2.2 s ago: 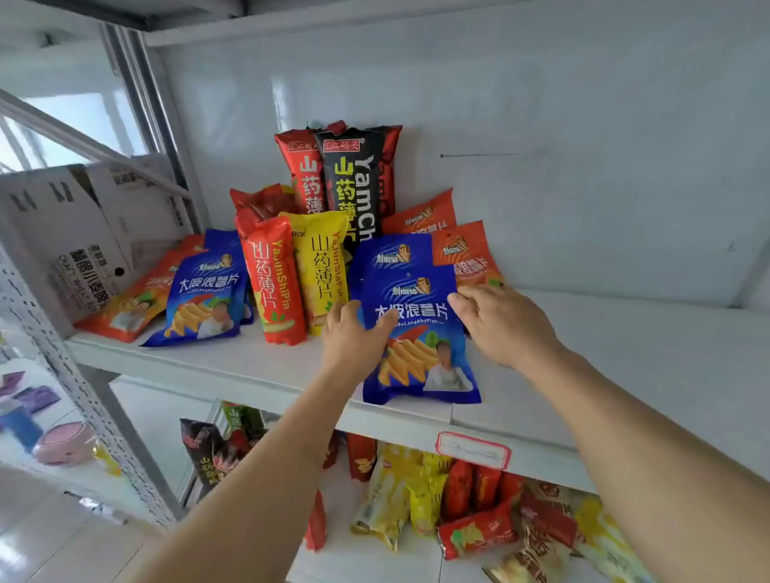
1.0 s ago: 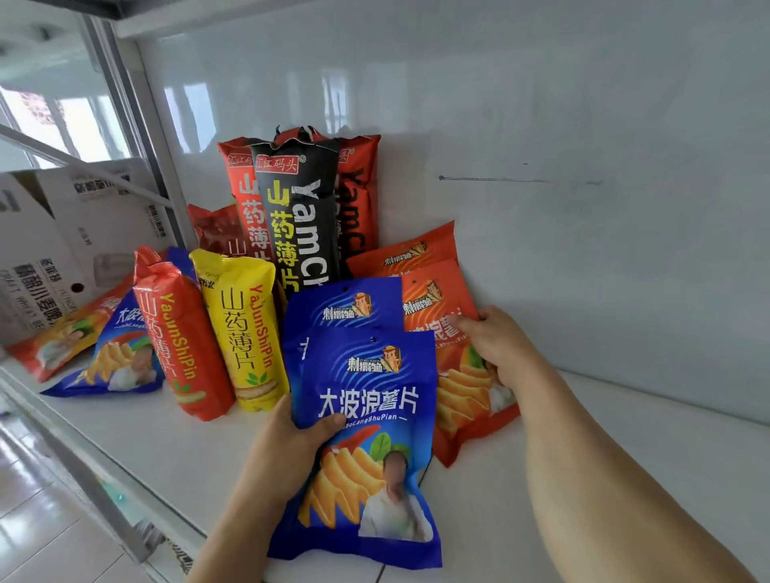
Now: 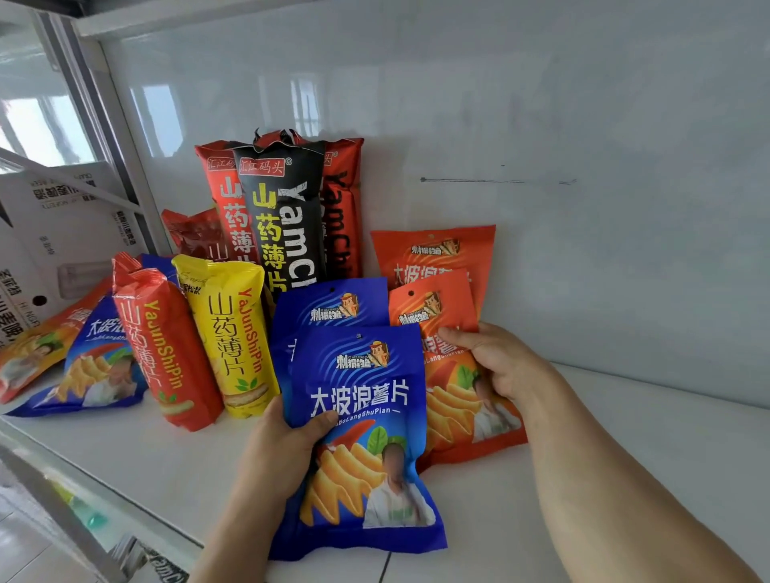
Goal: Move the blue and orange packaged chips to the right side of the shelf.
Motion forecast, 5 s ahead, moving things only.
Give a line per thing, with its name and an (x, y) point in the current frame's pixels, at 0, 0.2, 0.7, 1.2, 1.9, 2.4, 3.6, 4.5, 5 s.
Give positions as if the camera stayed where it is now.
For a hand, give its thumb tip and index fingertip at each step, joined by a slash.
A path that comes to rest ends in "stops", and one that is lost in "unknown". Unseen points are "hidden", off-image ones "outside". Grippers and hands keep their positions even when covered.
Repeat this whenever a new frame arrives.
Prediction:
blue chip bags: (355, 421) (357, 420) (494, 456) outside outside outside hidden hidden hidden
orange chip bags: (448, 337) (465, 336) (630, 372) outside outside outside hidden hidden hidden
blue chip bags: (94, 358) (94, 358) (94, 358) (94, 358) (94, 358) (94, 358) (94, 358) (94, 358) (141, 344)
orange chip bags: (42, 343) (42, 343) (42, 343) (42, 343) (42, 343) (42, 343) (42, 343) (42, 343) (98, 330)
left hand: (340, 406)/(321, 393) (340, 396)/(327, 385) (443, 404)/(442, 399) outside/(766, 479) outside outside (207, 547)/(198, 547) (27, 349)/(23, 334) (78, 307)/(78, 308)
right hand: (432, 332)/(434, 331) (456, 321)/(456, 325) (644, 350)/(636, 356) outside outside outside (302, 521)/(312, 503) (77, 342)/(142, 319) (137, 337)/(195, 323)

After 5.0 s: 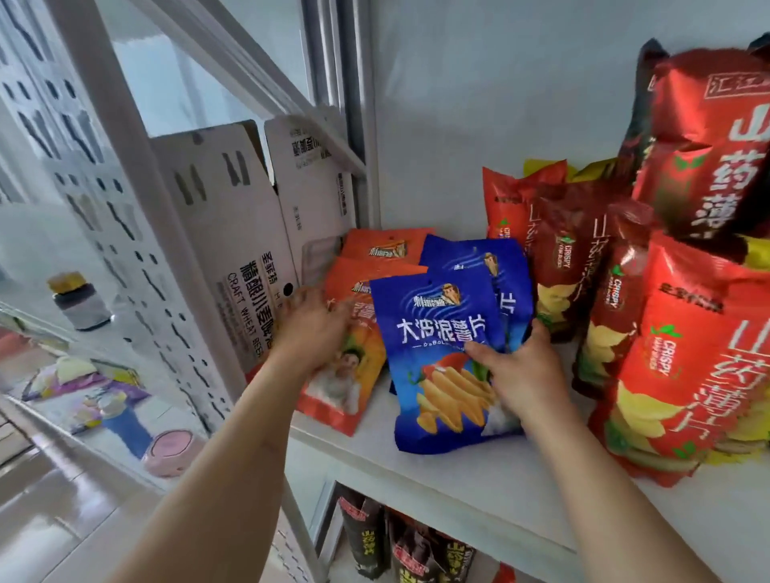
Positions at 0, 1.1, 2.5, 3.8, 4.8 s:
blue chip bags: (451, 346) (472, 353) outside hidden hidden
orange chip bags: (355, 325) (372, 324) (321, 373) hidden outside
left hand: (349, 297)/(323, 297) (356, 284)/(347, 277) (310, 360)/(302, 354) unknown
right hand: (462, 339)/(509, 319) (483, 352)/(492, 335) outside/(539, 564) unknown

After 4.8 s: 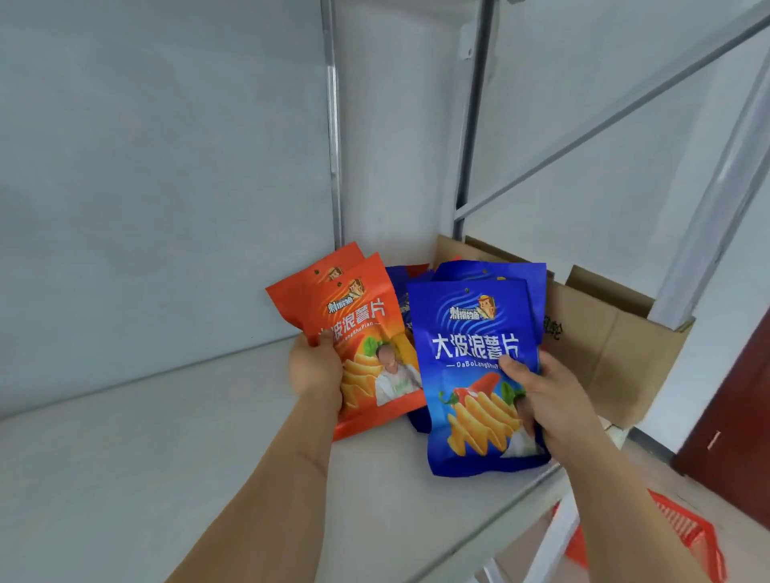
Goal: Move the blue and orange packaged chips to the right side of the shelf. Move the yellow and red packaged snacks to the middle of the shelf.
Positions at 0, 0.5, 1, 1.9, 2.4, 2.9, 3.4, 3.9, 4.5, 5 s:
blue chip bags: (481, 367) (457, 330) (447, 337) (406, 334) (406, 334) (406, 334) (406, 334) (406, 334) (406, 334) hidden
orange chip bags: (357, 339) (386, 318) (391, 337) (280, 374) stops
small yellow snack packets: outside outside outside outside outside outside outside outside (77, 402) (45, 435)
small red snack packets: outside outside outside outside outside outside outside (90, 410) (194, 380) (136, 376)
left hand: (323, 327)/(328, 331) (355, 315)/(346, 321) (373, 326)/(324, 325) outside outside outside outside outside (76, 398)/(61, 406) (31, 428)/outside
right hand: (498, 355)/(501, 354) (478, 313)/(485, 315) (482, 310)/(502, 299) (100, 443)/(120, 419) outside outside outside (122, 358)/(128, 365) (203, 330)/(211, 345) (154, 336)/(184, 314)

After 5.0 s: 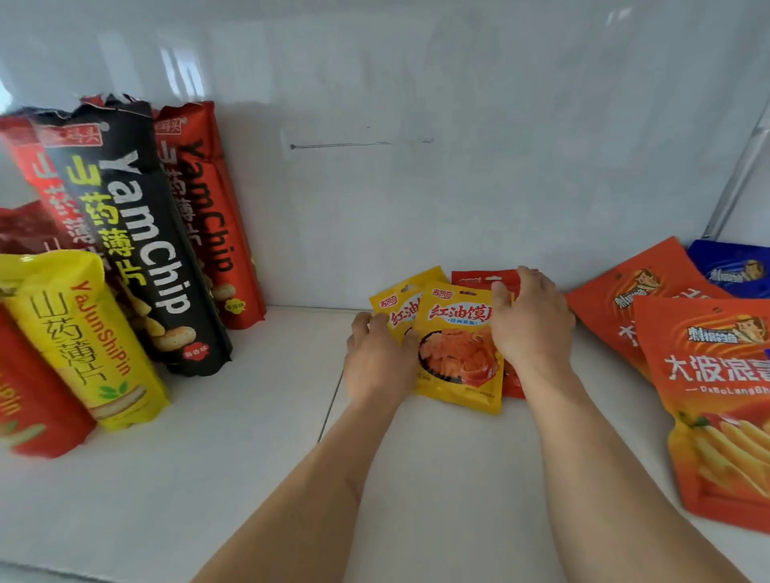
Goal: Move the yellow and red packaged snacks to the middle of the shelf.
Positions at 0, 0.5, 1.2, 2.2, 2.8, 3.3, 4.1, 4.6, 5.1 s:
small yellow snack packets: (445, 339) (471, 313) stops
small yellow snack packets: outside outside outside outside outside (28, 387) outside outside outside
small red snack packets: hidden (7, 281) (7, 281) (0, 286) (22, 295) (28, 310) outside outside outside
left hand: (409, 327)/(383, 312) (126, 489)/(128, 489) outside outside outside (5, 300)/outside outside outside outside
right hand: (500, 284)/(520, 270) (197, 478)/(212, 459) outside outside/(28, 320) outside/(9, 337) (20, 342)/(27, 350) outside outside outside

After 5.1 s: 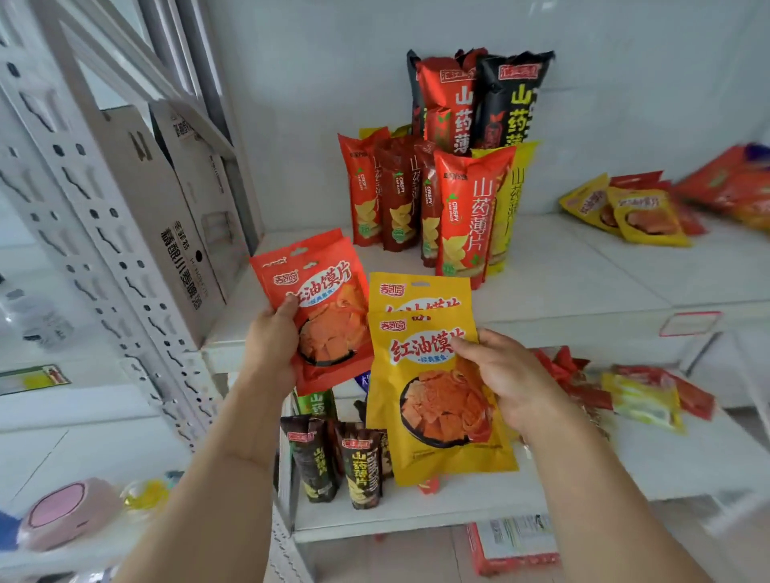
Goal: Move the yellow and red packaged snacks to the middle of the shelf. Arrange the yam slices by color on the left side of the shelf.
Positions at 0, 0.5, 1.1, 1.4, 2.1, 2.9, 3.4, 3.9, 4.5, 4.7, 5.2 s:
small yellow snack packets: (433, 379) (667, 358) (737, 267) (713, 235) (685, 231) (675, 229) (675, 229) hidden hidden hidden hidden
small red snack packets: (318, 310) (525, 287) (607, 227) (599, 221) (610, 224) (608, 214) stops
bright red yam slice bag: (467, 219) (467, 219) (467, 219) (467, 219) (467, 219) (467, 219) (467, 219) (456, 226) (436, 229) (379, 241) (240, 245)
yellow yam slice bag: (508, 204) (508, 204) (508, 204) (508, 204) (508, 204) (508, 204) (508, 204) (508, 206) (493, 209) (447, 214) (306, 217)
left hand: (297, 295)/(307, 295) (515, 259)/(514, 262) (603, 204)/(608, 211) (599, 199)/(598, 205) (619, 199)/(587, 204) (623, 227)/(606, 237) (524, 242)/(499, 222) (494, 262)/(435, 237) (480, 264)/(417, 253) (421, 278)/(366, 267) (284, 282)/(227, 276)
right hand: (446, 338)/(437, 338) (688, 324)/(671, 324) (761, 237)/(750, 241) (733, 208)/(724, 211) (713, 199)/(704, 210) (654, 222)/(650, 219) (548, 223)/(539, 209) (524, 189)/(513, 184) (494, 187)/(479, 188) (442, 193)/(433, 192) (292, 204)/(296, 203)

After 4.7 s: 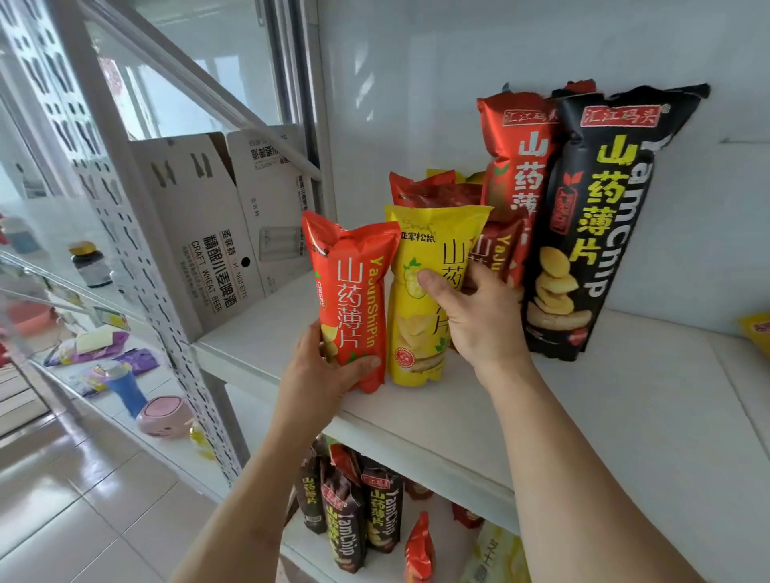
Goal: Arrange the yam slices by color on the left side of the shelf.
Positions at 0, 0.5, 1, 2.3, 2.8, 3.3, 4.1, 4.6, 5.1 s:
bright red yam slice bag: (351, 301) (224, 258) (229, 246) (236, 248) stops
yellow yam slice bag: (427, 295) (289, 255) (277, 240) (259, 207) stops
dark red yam slice bag: (439, 196) (439, 196) (439, 196) (437, 243) (446, 244) (319, 245) (242, 264) (237, 257) (237, 257)
dark red yam slice bag: (499, 252) (499, 252) (499, 252) (483, 278) (491, 281) (419, 274) (301, 272) stops
left hand: (383, 360)/(340, 323) (271, 310)/(235, 289) (273, 289)/(234, 276) (435, 240)/(424, 237) (455, 223)/(439, 213) (324, 225)/(313, 219) (241, 240)/(229, 231) (249, 246)/(223, 225) (405, 256)/(386, 236)
right hand: (423, 268)/(432, 261) (288, 239)/(298, 238) (282, 230)/(292, 220) (439, 276)/(529, 257) (452, 279)/(523, 264) (387, 277)/(436, 255) (276, 281)/(308, 249) (346, 249)/(387, 235) (422, 199)/(457, 192)

